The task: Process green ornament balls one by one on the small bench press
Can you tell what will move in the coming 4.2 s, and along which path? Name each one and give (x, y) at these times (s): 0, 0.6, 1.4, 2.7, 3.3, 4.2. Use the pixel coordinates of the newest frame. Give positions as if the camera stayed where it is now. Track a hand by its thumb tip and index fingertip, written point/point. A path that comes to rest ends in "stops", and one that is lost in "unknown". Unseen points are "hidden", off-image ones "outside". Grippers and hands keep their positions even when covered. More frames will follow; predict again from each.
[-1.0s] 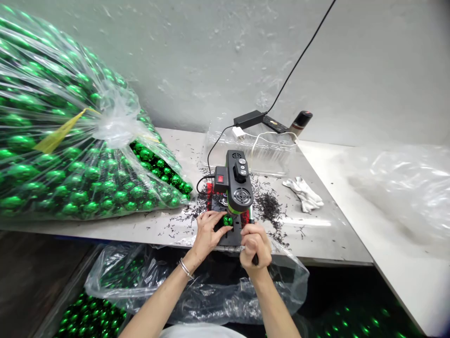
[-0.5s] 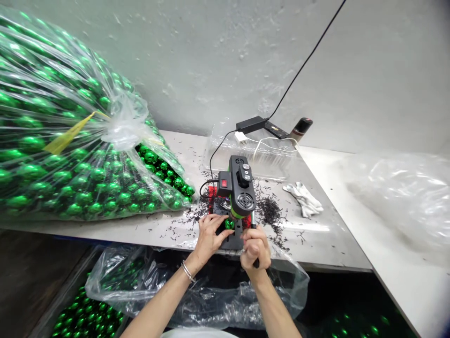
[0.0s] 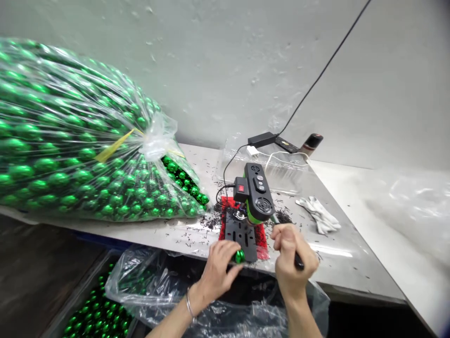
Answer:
black press lever handle: (297, 260) (288, 267) (294, 262) (269, 270) (293, 263) (298, 258)
green ornament ball: hidden hidden (229, 227) (242, 233) (235, 279) hidden
left hand: (241, 264)/(241, 246) (211, 196)/(210, 191) (233, 228)/(229, 220) (245, 239)/(242, 228) (237, 257)/(228, 226) (217, 217)/(219, 214)
right hand: (283, 233)/(276, 252) (277, 241)/(270, 258) (281, 234)/(274, 251) (265, 256)/(256, 259) (279, 233)/(275, 252) (283, 229)/(276, 248)

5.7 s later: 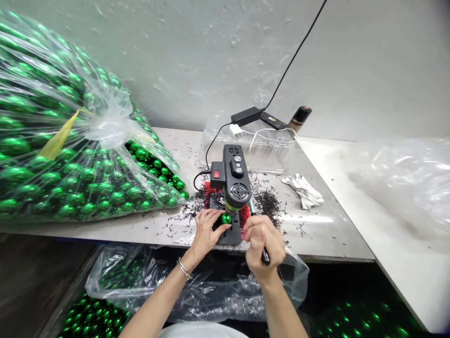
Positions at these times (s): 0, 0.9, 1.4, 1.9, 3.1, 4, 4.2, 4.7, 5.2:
black press lever handle: (265, 254) (245, 253) (271, 249) (266, 250) (268, 250) (252, 256) (252, 256) (274, 242) (270, 248)
green ornament ball: (226, 219) (227, 219) (224, 246) hidden hidden hidden hidden hidden hidden
green ornament ball: hidden hidden hidden hidden (220, 219) (225, 219) (225, 219) (218, 226) (182, 262)
left hand: (227, 222)/(225, 213) (227, 223)/(225, 213) (226, 259)/(220, 222) (183, 187)/(185, 191) (223, 222)/(221, 210) (230, 222)/(227, 213) (230, 222)/(227, 213) (224, 228)/(222, 215) (196, 260)/(189, 243)
right hand: (254, 230)/(245, 243) (245, 241)/(237, 245) (258, 219)/(252, 238) (256, 223)/(250, 243) (256, 222)/(249, 241) (248, 241)/(239, 245) (248, 239)/(239, 244) (260, 218)/(251, 236) (258, 219)/(250, 239)

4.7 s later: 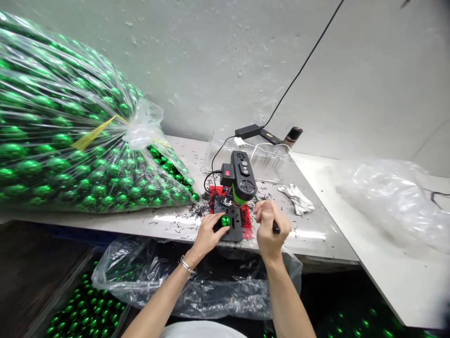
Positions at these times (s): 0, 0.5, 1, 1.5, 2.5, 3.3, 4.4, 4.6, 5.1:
black press lever handle: (275, 226) (272, 231) (270, 232) (269, 234) (268, 235) (268, 235) (255, 244) (255, 245) (249, 244)
green ornament ball: (225, 221) (200, 242) (225, 257) hidden hidden hidden hidden hidden hidden
green ornament ball: hidden hidden hidden hidden (216, 213) (227, 216) stops
left hand: (228, 226)/(226, 215) (206, 249)/(199, 235) (201, 216)/(205, 210) (194, 200)/(198, 198) (216, 211)/(216, 208) (229, 220)/(228, 212) (231, 222)/(230, 214) stops
right hand: (264, 208)/(257, 223) (263, 208)/(256, 225) (261, 211)/(255, 226) (259, 214)/(254, 228) (260, 215)/(254, 228) (259, 216)/(252, 229) (252, 229)/(244, 235) (252, 230)/(244, 236) (249, 232)/(241, 237)

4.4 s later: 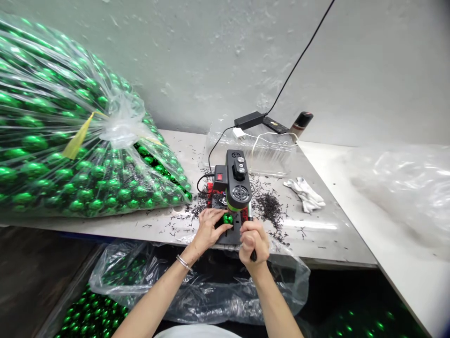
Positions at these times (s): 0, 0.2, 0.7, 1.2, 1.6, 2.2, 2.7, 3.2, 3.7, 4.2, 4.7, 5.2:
black press lever handle: (253, 253) (253, 254) (247, 252) (275, 244) (269, 247) (267, 248) (265, 249) (267, 249) (270, 247) (268, 248) (267, 248) (262, 253)
green ornament ball: (228, 219) (228, 219) (227, 219) (224, 244) hidden hidden hidden hidden hidden hidden hidden hidden
green ornament ball: hidden hidden hidden hidden hidden (188, 175) (183, 175) (198, 206) (209, 218) (224, 221) (227, 221) (228, 218)
left hand: (230, 223)/(229, 214) (230, 223)/(229, 214) (230, 224)/(229, 213) (227, 251)/(225, 233) (190, 210)/(198, 204) (189, 181)/(189, 172) (190, 176)/(184, 166) (196, 202)/(200, 202) (209, 221)/(210, 209) (224, 226)/(224, 214) (226, 225)/(226, 214) (229, 222)/(228, 213)
right hand: (249, 236)/(240, 242) (250, 238)/(241, 243) (247, 239)/(239, 243) (261, 216)/(255, 236) (258, 221)/(253, 240) (257, 223)/(250, 241) (255, 225)/(248, 241) (257, 223)/(251, 239) (259, 220)/(252, 236) (258, 221)/(251, 238) (257, 223)/(250, 238) (253, 230)/(246, 242)

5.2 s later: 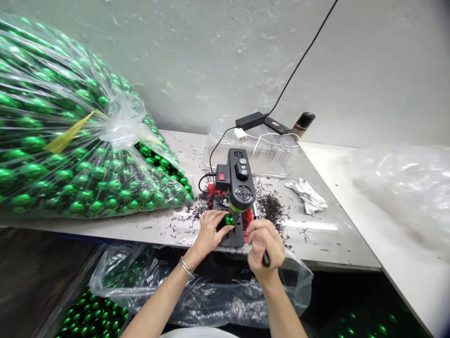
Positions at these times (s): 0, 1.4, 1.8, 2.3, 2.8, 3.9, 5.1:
black press lever handle: (265, 257) (267, 257) (275, 251) (272, 252) (269, 253) (269, 255) (255, 258)
green ornament ball: (229, 220) (229, 220) (224, 274) hidden hidden hidden hidden
green ornament ball: hidden hidden hidden hidden (180, 179) (228, 220) (229, 220)
left hand: (230, 224)/(229, 214) (230, 224)/(230, 214) (227, 278)/(229, 254) (189, 190)/(189, 192) (186, 182)/(186, 176) (229, 224)/(229, 214) (230, 225)/(229, 215)
right hand: (256, 233)/(248, 245) (258, 232)/(249, 244) (261, 222)/(256, 240) (260, 225)/(254, 243) (259, 226)/(253, 244) (258, 228)/(250, 244) (252, 242)/(243, 247)

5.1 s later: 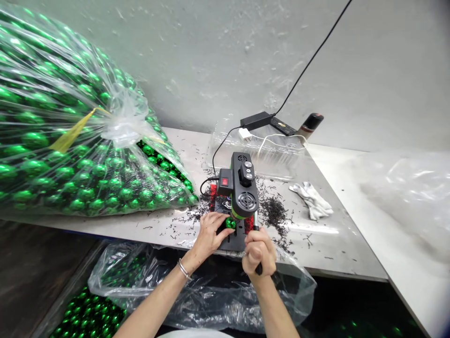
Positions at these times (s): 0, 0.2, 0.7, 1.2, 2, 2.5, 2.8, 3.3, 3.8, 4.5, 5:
black press lever handle: (258, 266) (258, 267) (262, 268) (275, 264) (272, 265) (276, 264) (277, 264) (275, 265) (258, 266) (272, 266) (278, 262)
green ornament ball: (231, 223) (230, 223) (231, 224) (217, 294) hidden hidden hidden hidden hidden hidden hidden
green ornament ball: hidden hidden hidden hidden (180, 170) (209, 211) (226, 222) (230, 224) (231, 223) (229, 224) (212, 280)
left hand: (232, 228)/(231, 218) (233, 228)/(231, 218) (232, 227)/(231, 217) (219, 269)/(223, 247) (184, 174)/(185, 169) (210, 211)/(210, 208) (228, 225)/(227, 215) (231, 228)/(230, 217) (232, 229)/(231, 218) (233, 229)/(232, 218) (210, 235)/(210, 220)
right hand: (255, 249)/(245, 254) (254, 250)/(245, 253) (259, 245)/(250, 255) (263, 236)/(258, 255) (261, 237)/(255, 256) (264, 234)/(257, 253) (264, 234)/(257, 252) (262, 236)/(255, 253) (255, 248)/(245, 253) (263, 238)/(254, 252) (264, 232)/(258, 253)

